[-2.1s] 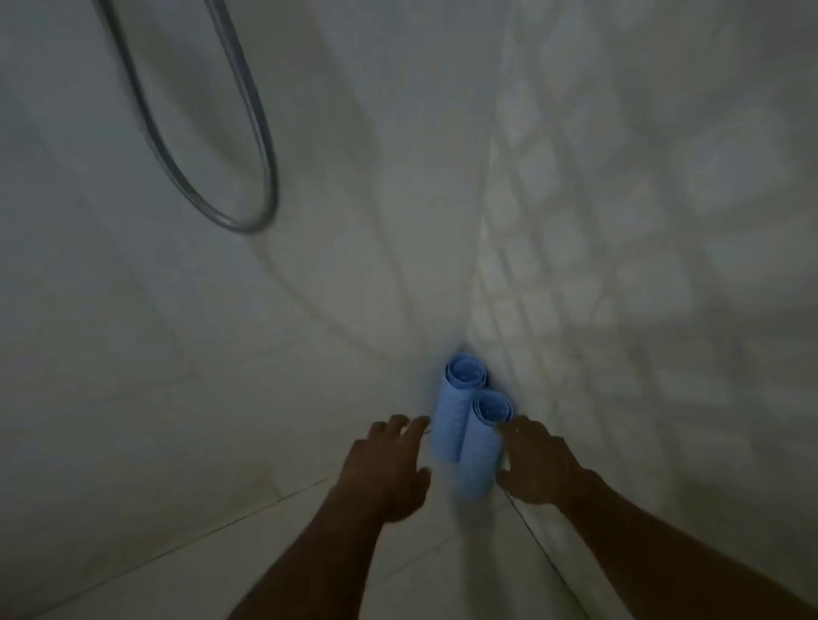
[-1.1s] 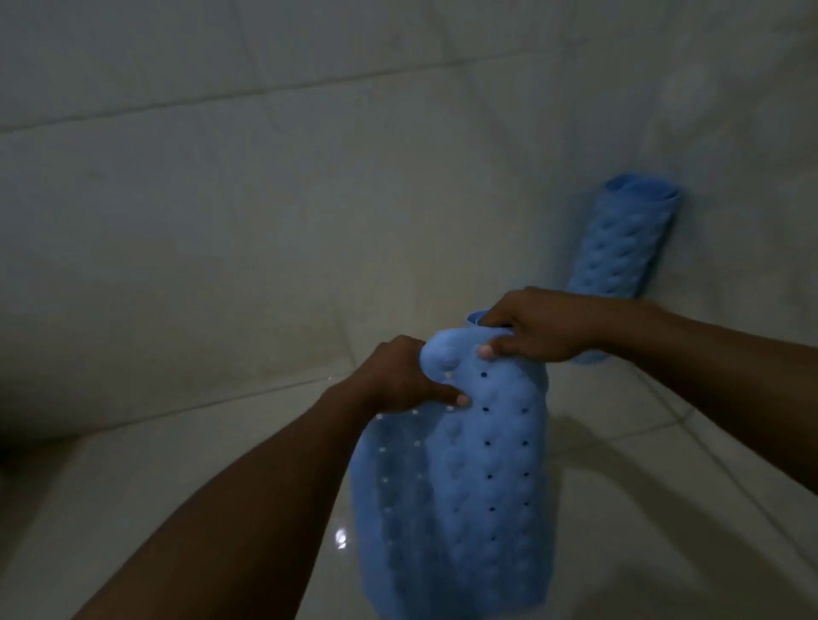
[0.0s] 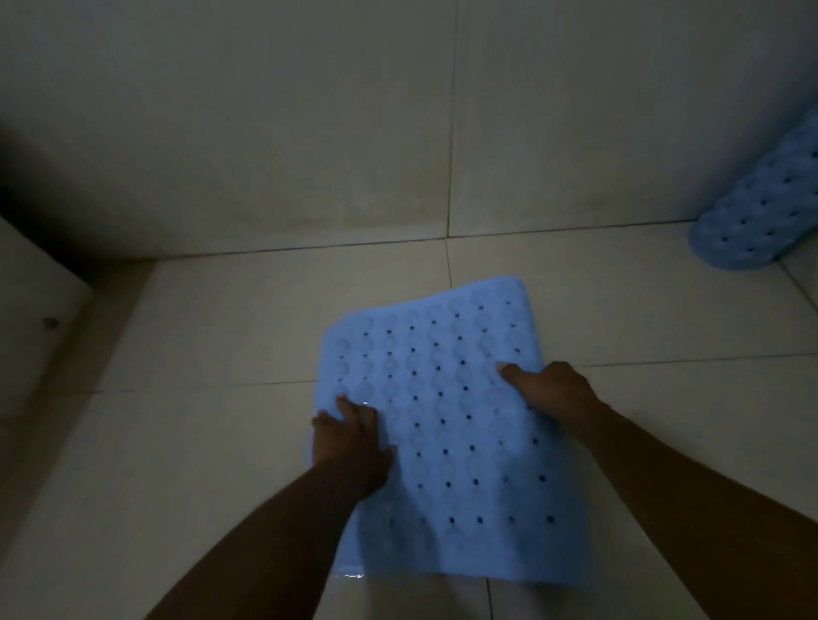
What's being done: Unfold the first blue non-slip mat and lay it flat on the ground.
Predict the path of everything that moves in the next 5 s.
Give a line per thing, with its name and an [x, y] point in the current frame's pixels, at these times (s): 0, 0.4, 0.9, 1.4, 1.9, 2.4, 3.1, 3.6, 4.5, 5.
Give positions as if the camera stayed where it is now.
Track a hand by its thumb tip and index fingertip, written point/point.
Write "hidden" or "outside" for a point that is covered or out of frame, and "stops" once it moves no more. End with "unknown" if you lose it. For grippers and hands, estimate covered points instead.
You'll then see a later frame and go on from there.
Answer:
blue non-slip bath mat: [447, 435] [456, 441] [486, 430] [509, 436] [519, 435] [526, 435] [536, 431] [529, 427] stops
left hand: [390, 440]/[360, 401] [456, 436]/[398, 396] [459, 430]/[401, 386] [501, 455]/[470, 395] [512, 452]/[469, 392] [515, 450]/[469, 395] [514, 449]/[467, 394] stops
right hand: [486, 360]/[535, 377] [498, 385]/[556, 368] [549, 352]/[616, 353] [597, 387]/[661, 365] [630, 383]/[673, 359] [635, 381]/[674, 360] [633, 395]/[662, 356] [594, 436]/[621, 386] stops

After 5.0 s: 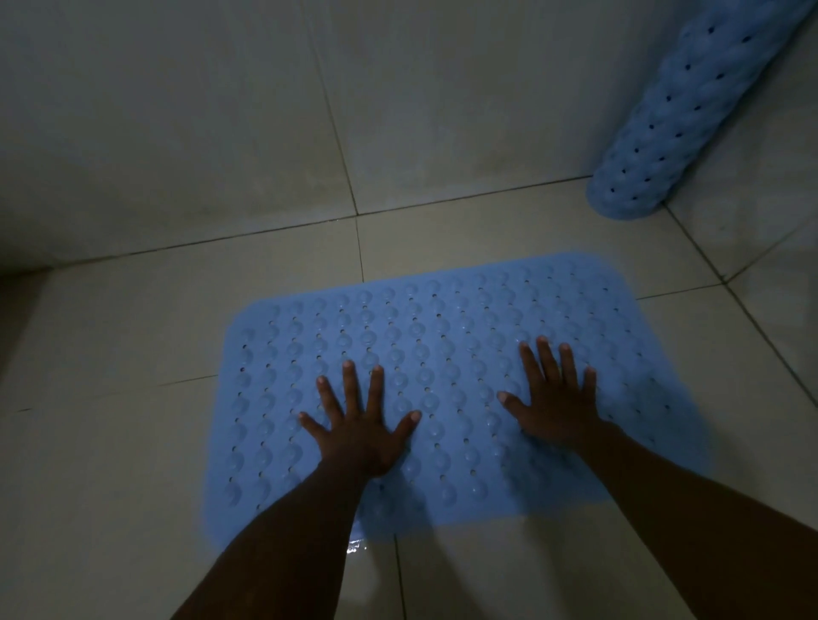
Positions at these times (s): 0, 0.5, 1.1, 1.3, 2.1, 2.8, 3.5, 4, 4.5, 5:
left hand: [418, 410]/[375, 365] [473, 335]/[449, 294] [483, 332]/[462, 291] [485, 330]/[461, 290] [368, 355]/[352, 315] [303, 358]/[277, 324] [306, 355]/[279, 321] [492, 396]/[469, 348] [528, 400]/[503, 355] [529, 403]/[502, 358]
right hand: [499, 391]/[526, 340] [533, 320]/[551, 288] [520, 306]/[536, 277] [517, 305]/[535, 276] [414, 324]/[428, 299] [328, 341]/[340, 306] [320, 339]/[336, 303] [555, 385]/[571, 352] [564, 370]/[584, 338] [563, 373]/[584, 338]

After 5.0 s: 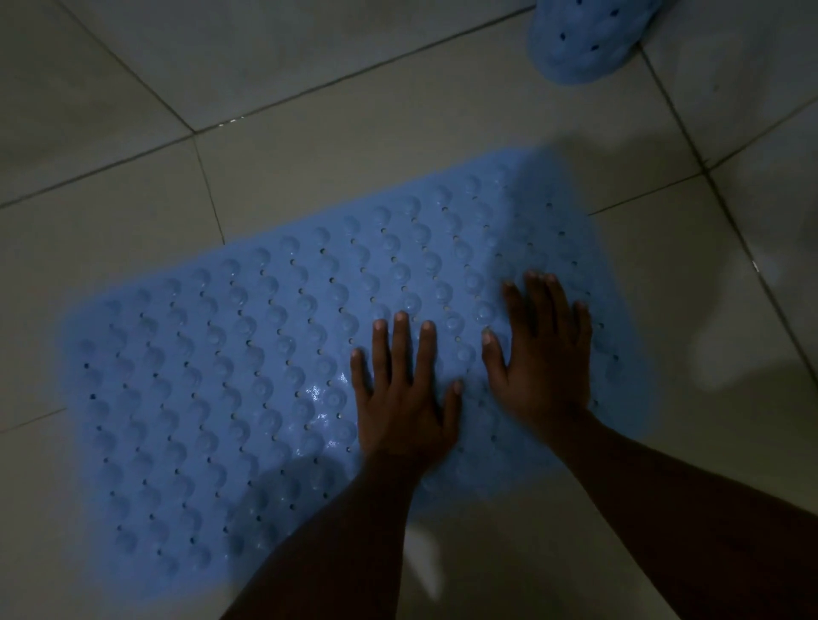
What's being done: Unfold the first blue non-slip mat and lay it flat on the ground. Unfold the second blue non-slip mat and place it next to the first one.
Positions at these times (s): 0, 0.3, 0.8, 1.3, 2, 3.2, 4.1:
blue non-slip bath mat: [588, 33] [588, 33] [588, 33] [588, 33] [588, 33] outside [317, 181]
left hand: [454, 378]/[419, 324] [453, 376]/[420, 322] [236, 445]/[210, 394] [201, 458]/[164, 413] [203, 456]/[165, 410] outside [64, 35]/outside
right hand: [494, 333]/[520, 282] [492, 333]/[519, 283] [306, 399]/[322, 348] [235, 425]/[246, 371] [234, 426]/[246, 371] outside outside

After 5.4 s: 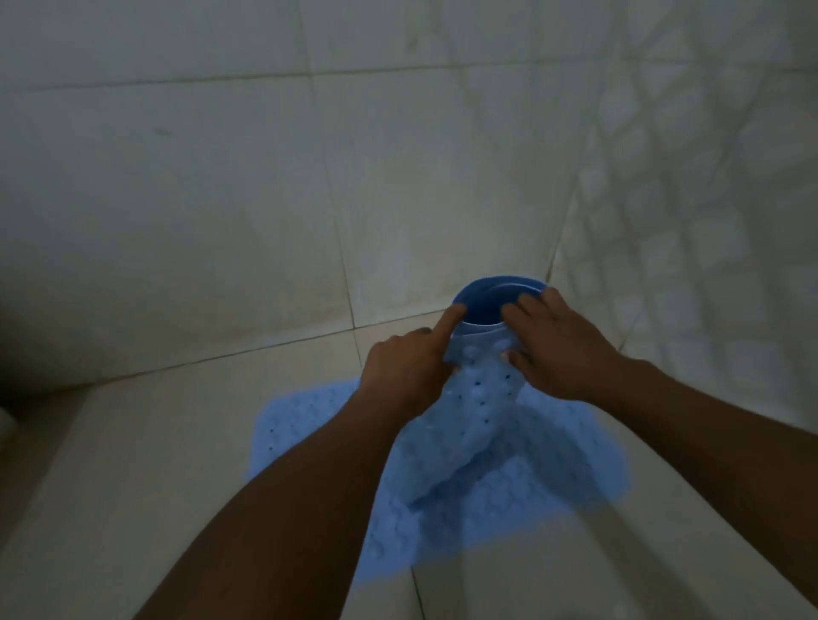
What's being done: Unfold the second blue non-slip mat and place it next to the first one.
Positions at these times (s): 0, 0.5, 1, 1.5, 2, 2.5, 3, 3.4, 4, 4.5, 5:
blue non-slip bath mat: [467, 390] [460, 471] outside outside outside outside outside outside outside outside outside
left hand: [455, 354]/[456, 293] [420, 466]/[416, 393] outside/[396, 561] outside/[366, 572] outside outside outside outside outside outside outside
right hand: [503, 347]/[503, 316] [488, 451]/[487, 429] [493, 580]/[491, 488] [463, 600]/[478, 523] outside outside outside outside outside outside outside

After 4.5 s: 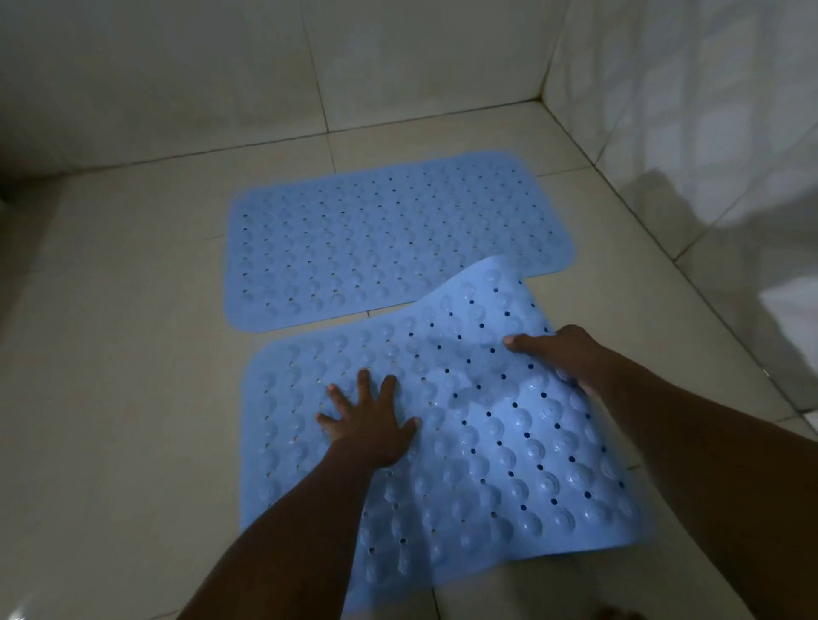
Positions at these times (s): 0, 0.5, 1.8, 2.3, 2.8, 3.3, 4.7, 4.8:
blue non-slip bath mat: [435, 435] [446, 427] [468, 418] [462, 418] [463, 418] [459, 402] stops
left hand: [419, 415]/[391, 376] [425, 413]/[391, 371] [411, 414]/[378, 367] [399, 416]/[370, 367] [393, 416]/[367, 364] [373, 402]/[347, 356] [327, 371]/[302, 336] [327, 370]/[303, 336]
right hand: [504, 339]/[535, 359] [524, 340]/[547, 346] [478, 385]/[500, 347] [476, 384]/[494, 347] [471, 386]/[489, 348] [457, 380]/[473, 336] [356, 354]/[366, 316] [356, 354]/[366, 318]

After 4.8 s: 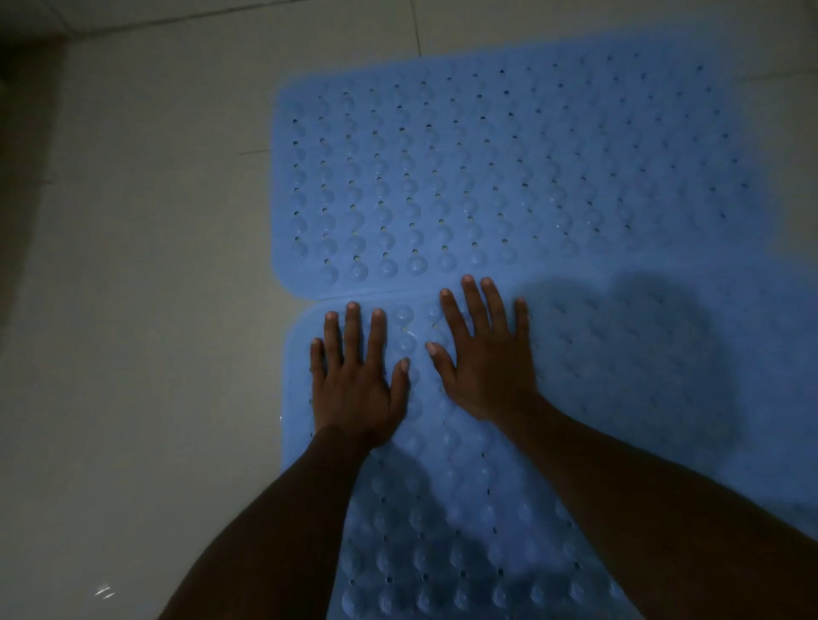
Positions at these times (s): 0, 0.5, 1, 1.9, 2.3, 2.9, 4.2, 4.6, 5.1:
left hand: [400, 361]/[370, 311] [504, 373]/[479, 315] [665, 329]/[650, 272] [680, 350]/[645, 275] [687, 443]/[665, 373] [683, 481]/[672, 415] [414, 488]/[388, 432] [417, 489]/[388, 431] [422, 488]/[392, 427]
right hand: [436, 344]/[453, 293] [600, 357]/[616, 309] [703, 303]/[720, 275] [684, 308]/[727, 262] [721, 418]/[757, 378] [732, 459]/[775, 420] [461, 455]/[480, 407] [458, 455]/[479, 403] [450, 462]/[475, 413]

